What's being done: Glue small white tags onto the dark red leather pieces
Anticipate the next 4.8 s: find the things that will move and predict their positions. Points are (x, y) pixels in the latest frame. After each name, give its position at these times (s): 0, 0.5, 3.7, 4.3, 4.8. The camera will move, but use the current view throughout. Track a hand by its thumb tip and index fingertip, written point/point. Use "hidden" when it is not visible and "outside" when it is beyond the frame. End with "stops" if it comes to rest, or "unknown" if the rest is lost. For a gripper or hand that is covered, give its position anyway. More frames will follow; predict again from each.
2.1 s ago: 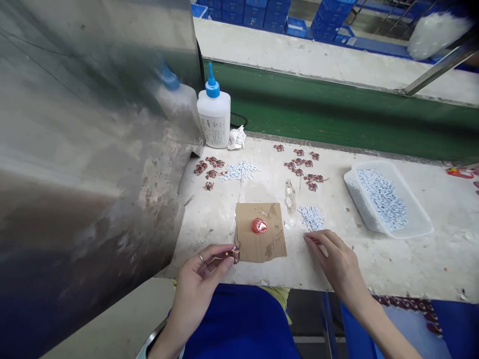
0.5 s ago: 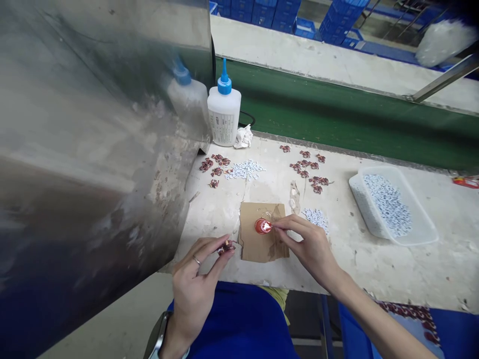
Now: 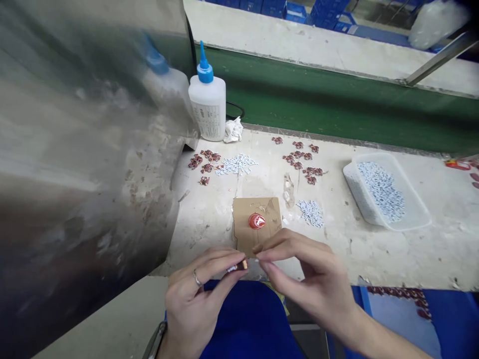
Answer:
dark red leather piece: (238, 266) (235, 266) (317, 161) stops
small white tag: hidden hidden (312, 227) (308, 232) (304, 233)
right hand: (265, 262)/(259, 264) (261, 270)/(249, 266) (321, 232)/(314, 229) (321, 238)/(309, 233) (311, 235)/(305, 237)

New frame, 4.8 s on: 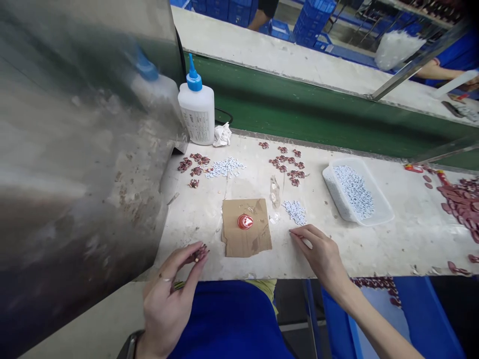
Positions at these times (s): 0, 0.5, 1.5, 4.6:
dark red leather piece: (200, 253) (221, 247) (234, 259) (272, 150)
small white tag: (289, 231) (253, 222) (245, 251) hidden
left hand: (200, 265)/(198, 250) (216, 254)/(223, 242) (234, 260)/(238, 254) (195, 300)/(190, 285)
right hand: (295, 233)/(290, 236) (260, 224)/(253, 225) (251, 253)/(247, 252) (296, 231)/(284, 229)

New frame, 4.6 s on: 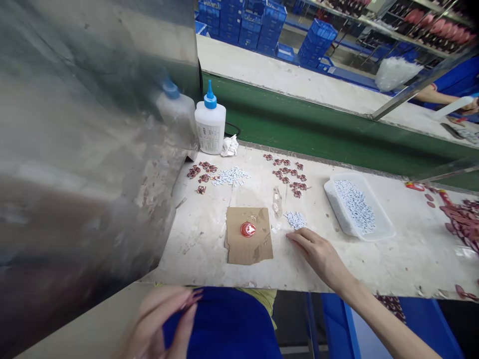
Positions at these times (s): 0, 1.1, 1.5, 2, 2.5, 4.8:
dark red leather piece: (193, 297) (219, 256) (225, 260) (235, 261) (234, 265) (272, 171)
small white tag: (287, 235) (268, 236) (255, 228) (255, 243) (249, 253) hidden
left hand: (200, 300)/(197, 284) (217, 259)/(222, 249) (226, 260)/(228, 252) (233, 262)/(237, 255) (237, 262)/(241, 256) unknown
right hand: (299, 241)/(286, 238) (274, 238)/(271, 239) (261, 230)/(255, 229) (259, 244)/(257, 245) (256, 257)/(250, 254) (299, 203)/(296, 201)

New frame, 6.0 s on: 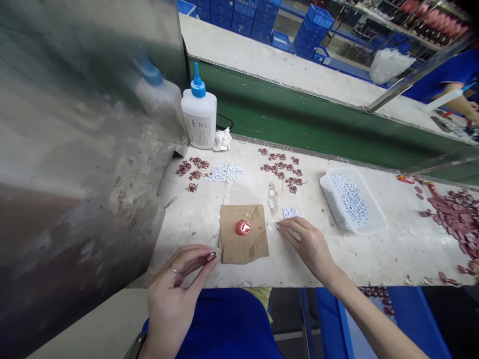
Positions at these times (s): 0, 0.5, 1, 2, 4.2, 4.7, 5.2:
dark red leather piece: (209, 257) (217, 252) (216, 256) (227, 270) (273, 178) stops
small white tag: (276, 224) (264, 227) (254, 229) (239, 263) hidden hidden hidden
left hand: (212, 263)/(208, 257) (217, 261)/(213, 248) (219, 260)/(216, 252) (229, 271)/(231, 264) unknown
right hand: (283, 227)/(278, 226) (269, 228)/(266, 229) (259, 231)/(255, 232) (247, 269)/(241, 267) (288, 224)/(284, 225) (288, 234)/(285, 235) (281, 231)/(278, 233)

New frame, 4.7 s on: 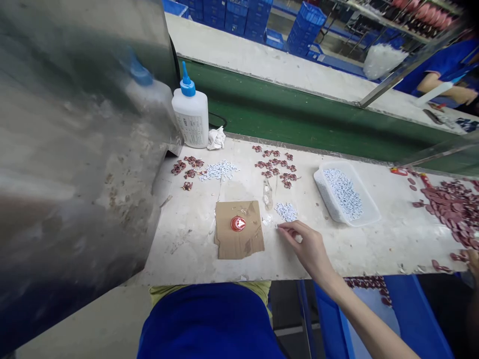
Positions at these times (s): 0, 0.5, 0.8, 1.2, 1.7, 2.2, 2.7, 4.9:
dark red leather piece: hidden (195, 287) (216, 266) (214, 256) (215, 255) (225, 268) (225, 266) (284, 190)
small white tag: (277, 227) (272, 225) (269, 225) (248, 222) (245, 221) (234, 260) hidden hidden
right hand: (283, 229)/(281, 230) (276, 225)/(273, 228) (274, 227)/(270, 228) (252, 224)/(248, 225) (252, 223)/(246, 225) (240, 268)/(234, 267) (242, 268)/(229, 265) (279, 213)/(275, 216)

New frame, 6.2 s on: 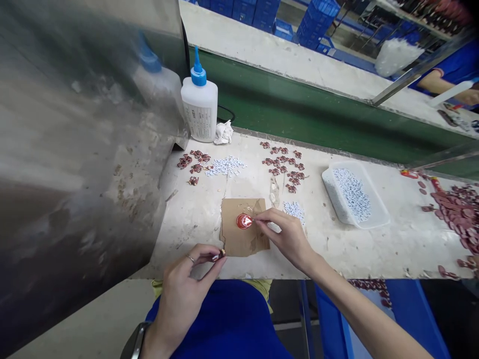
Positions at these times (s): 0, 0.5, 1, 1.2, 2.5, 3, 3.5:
dark red leather piece: (219, 255) (223, 252) (229, 260) (230, 259) (278, 181) stops
small white tag: (251, 219) (254, 225) (241, 256) hidden hidden hidden hidden
left hand: (222, 258)/(218, 257) (225, 257)/(226, 248) (231, 259)/(236, 254) (231, 261)/(235, 255) unknown
right hand: (260, 221)/(253, 223) (260, 228)/(256, 229) (247, 262)/(242, 260) (250, 265)/(234, 260) (292, 201)/(288, 199) (287, 218)/(278, 220) (282, 217)/(277, 220)

